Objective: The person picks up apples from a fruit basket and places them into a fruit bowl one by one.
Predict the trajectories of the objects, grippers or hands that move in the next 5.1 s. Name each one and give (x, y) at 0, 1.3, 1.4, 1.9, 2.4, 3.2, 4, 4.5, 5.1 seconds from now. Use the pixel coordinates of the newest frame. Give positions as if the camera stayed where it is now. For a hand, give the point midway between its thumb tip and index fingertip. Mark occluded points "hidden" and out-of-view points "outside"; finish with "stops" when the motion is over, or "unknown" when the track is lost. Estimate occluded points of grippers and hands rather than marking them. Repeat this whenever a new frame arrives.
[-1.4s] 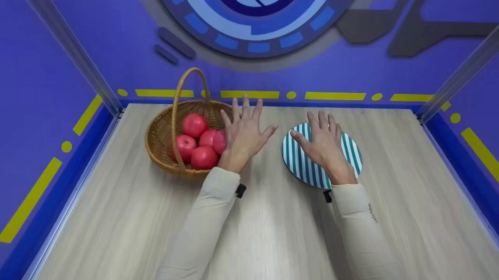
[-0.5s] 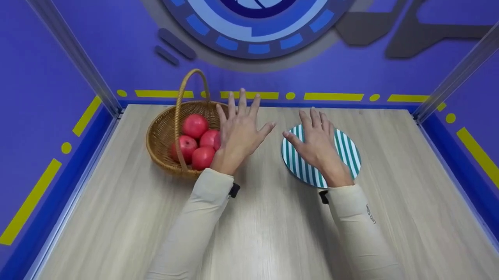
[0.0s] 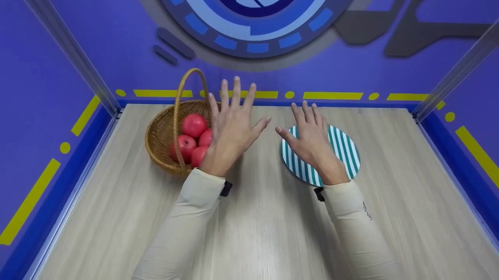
wicker basket with handle: (195, 139) (195, 139) (195, 139) (195, 139) (195, 139) (195, 139) (198, 139) (197, 139) (205, 138)
left hand: (264, 105) (201, 76) (195, 77) (168, 91) (156, 104) (156, 134) (154, 144) (153, 145) (162, 141)
right hand: (288, 119) (268, 121) (266, 122) (258, 128) (251, 132) (242, 138) (243, 141) (243, 141) (251, 141)

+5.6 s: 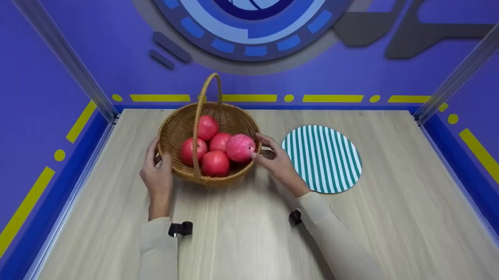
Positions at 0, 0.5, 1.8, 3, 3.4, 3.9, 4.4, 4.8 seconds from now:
wicker basket with handle: (210, 144) (218, 143) (238, 138) stops
pinkish-red apple: (240, 148) (248, 148) (267, 146) (267, 148) (265, 146) stops
red apple with pale top: (221, 144) (229, 143) (248, 140) stops
left hand: (166, 147) (174, 145) (196, 140) (203, 142) stops
right hand: (256, 147) (264, 148) (284, 146) (281, 150) (283, 143) (269, 139) (260, 144) (259, 146)

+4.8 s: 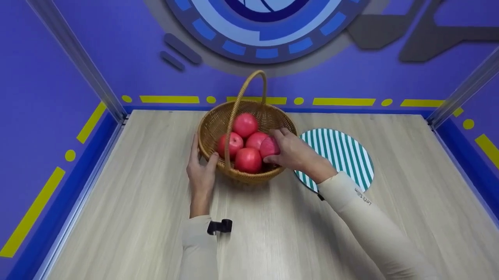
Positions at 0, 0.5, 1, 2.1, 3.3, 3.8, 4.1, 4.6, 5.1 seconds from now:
pinkish-red apple: (273, 149) (272, 149) (271, 143) (288, 125) (320, 110) (327, 111) (331, 114) (333, 120) (333, 127)
right hand: (270, 150) (269, 151) (268, 145) (291, 126) (325, 113) (332, 113) (335, 116) (338, 122) (338, 129)

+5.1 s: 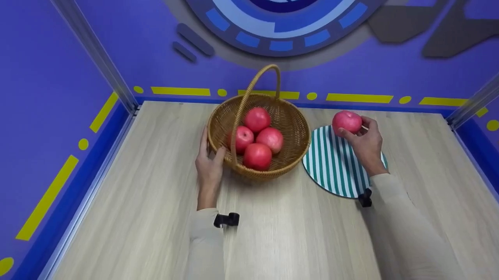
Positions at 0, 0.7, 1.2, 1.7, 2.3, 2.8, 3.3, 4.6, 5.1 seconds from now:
right hand: (353, 126) (353, 132) (352, 134) (351, 134) (353, 132) (350, 129) (339, 125) (301, 127) (292, 127)

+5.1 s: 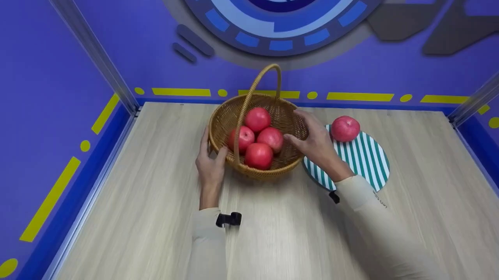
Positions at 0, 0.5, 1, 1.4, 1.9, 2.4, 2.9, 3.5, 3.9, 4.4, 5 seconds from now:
red apple with pale top: (270, 140) (270, 140) (270, 140) (272, 141) (273, 141) (275, 141) (276, 144) (277, 144) (278, 142) (277, 134) (281, 128)
right hand: (292, 127) (285, 129) (279, 136) (274, 143) (274, 146) (279, 142) (277, 141) (277, 146) (278, 144) (278, 136) (282, 131)

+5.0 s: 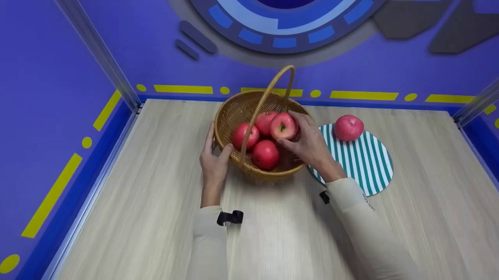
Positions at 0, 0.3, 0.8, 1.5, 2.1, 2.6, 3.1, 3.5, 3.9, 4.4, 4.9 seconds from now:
red apple with pale top: (284, 127) (288, 124) (295, 124) (311, 126) (330, 125) (340, 124) (341, 129) (337, 134) (334, 137) (325, 135) (325, 135)
right hand: (285, 129) (292, 126) (299, 126) (317, 129) (335, 127) (346, 127) (347, 130) (343, 134) (340, 138) (340, 143) (338, 146)

